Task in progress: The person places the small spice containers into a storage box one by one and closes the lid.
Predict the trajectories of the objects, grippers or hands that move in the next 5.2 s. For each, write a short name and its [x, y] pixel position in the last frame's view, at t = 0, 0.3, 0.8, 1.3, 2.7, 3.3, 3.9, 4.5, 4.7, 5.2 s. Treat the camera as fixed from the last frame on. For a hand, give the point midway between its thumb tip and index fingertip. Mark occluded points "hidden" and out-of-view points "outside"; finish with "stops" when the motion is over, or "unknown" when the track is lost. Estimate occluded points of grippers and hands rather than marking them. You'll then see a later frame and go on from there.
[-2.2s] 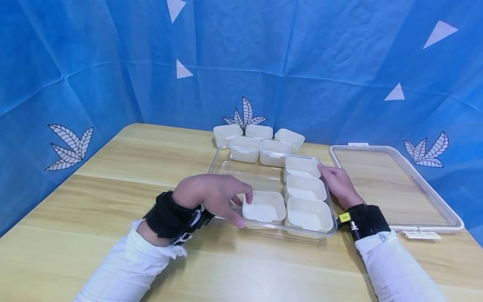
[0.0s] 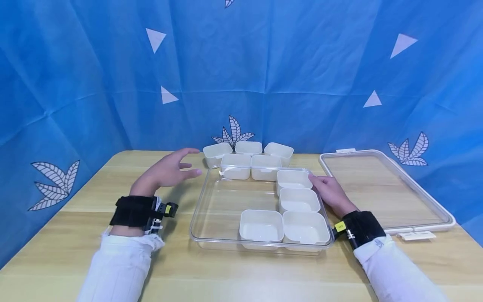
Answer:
small white container: [217, 154] [217, 154] [217, 154] [217, 152] [209, 159] [210, 156] [210, 154] [209, 150] [210, 148] [214, 146]
left hand: [195, 161] [197, 155] [204, 156] [208, 159] [198, 166] [199, 163] [199, 162] [198, 158] [198, 157] [202, 154]

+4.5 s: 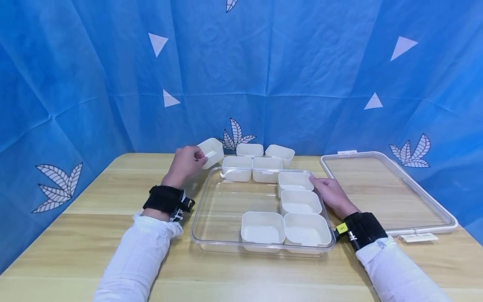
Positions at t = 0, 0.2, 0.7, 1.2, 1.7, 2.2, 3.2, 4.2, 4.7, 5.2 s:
small white container: [211, 152] [212, 150] [215, 148] [220, 149] [225, 150] [228, 149] [240, 157] [251, 173] [258, 184] [263, 193]
left hand: [199, 160] [199, 159] [203, 157] [207, 156] [211, 158] [212, 157] [224, 165] [234, 180] [241, 190] [244, 200]

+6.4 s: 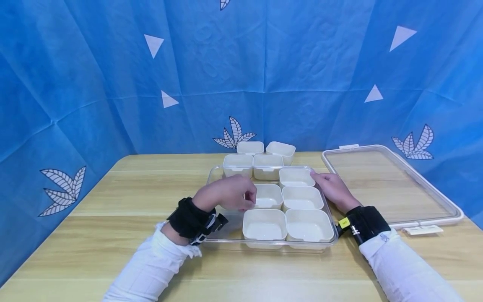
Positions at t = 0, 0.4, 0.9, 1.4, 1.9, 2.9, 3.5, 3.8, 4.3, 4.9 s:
small white container: [238, 165] [238, 165] [238, 165] [238, 165] [238, 165] [238, 165] [231, 166] [222, 164] [217, 165] [214, 164]
left hand: [246, 208] [247, 211] [247, 211] [244, 194] [222, 171] [209, 172] [208, 172] [206, 174] stops

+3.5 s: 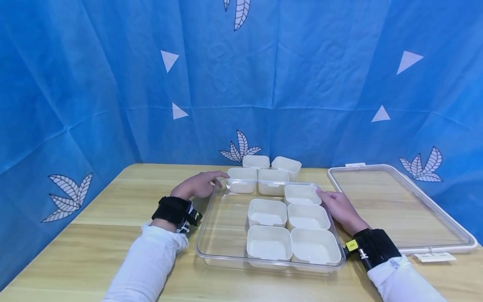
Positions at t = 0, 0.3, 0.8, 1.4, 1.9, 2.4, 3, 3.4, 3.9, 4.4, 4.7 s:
small white container: [241, 180] [232, 178] [227, 178] [225, 178] [223, 177] [222, 177] [222, 174] [221, 171] [224, 166] [227, 163] [231, 162]
left hand: [213, 183] [211, 185] [209, 185] [208, 185] [209, 184] [208, 183] [208, 180] [207, 176] [210, 170] [213, 167] [216, 166]

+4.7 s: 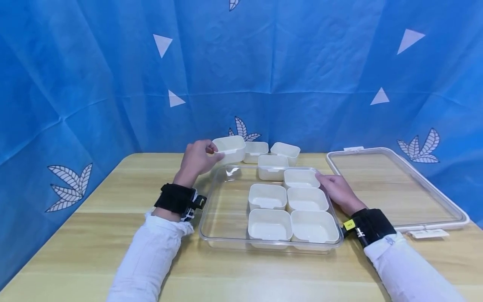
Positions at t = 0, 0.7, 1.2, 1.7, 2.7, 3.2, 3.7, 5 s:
small white container: [229, 149] [235, 147] [243, 148] [252, 155] [260, 166] [262, 168] [261, 169] [267, 179]
left hand: [215, 154] [219, 153] [225, 154] [236, 163] [244, 173] [245, 176] [245, 173] [251, 188]

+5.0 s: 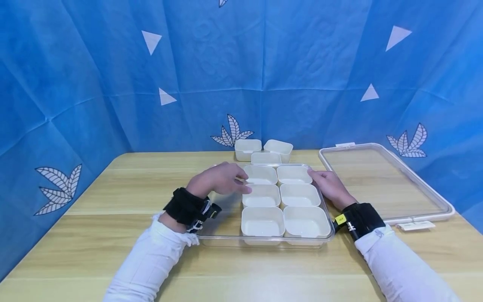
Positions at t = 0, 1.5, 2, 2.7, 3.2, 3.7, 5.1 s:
left hand: [244, 186] [194, 153] [202, 171] stops
right hand: [303, 176] [304, 178] [305, 177] [307, 164] [299, 152] [284, 155] [286, 156]

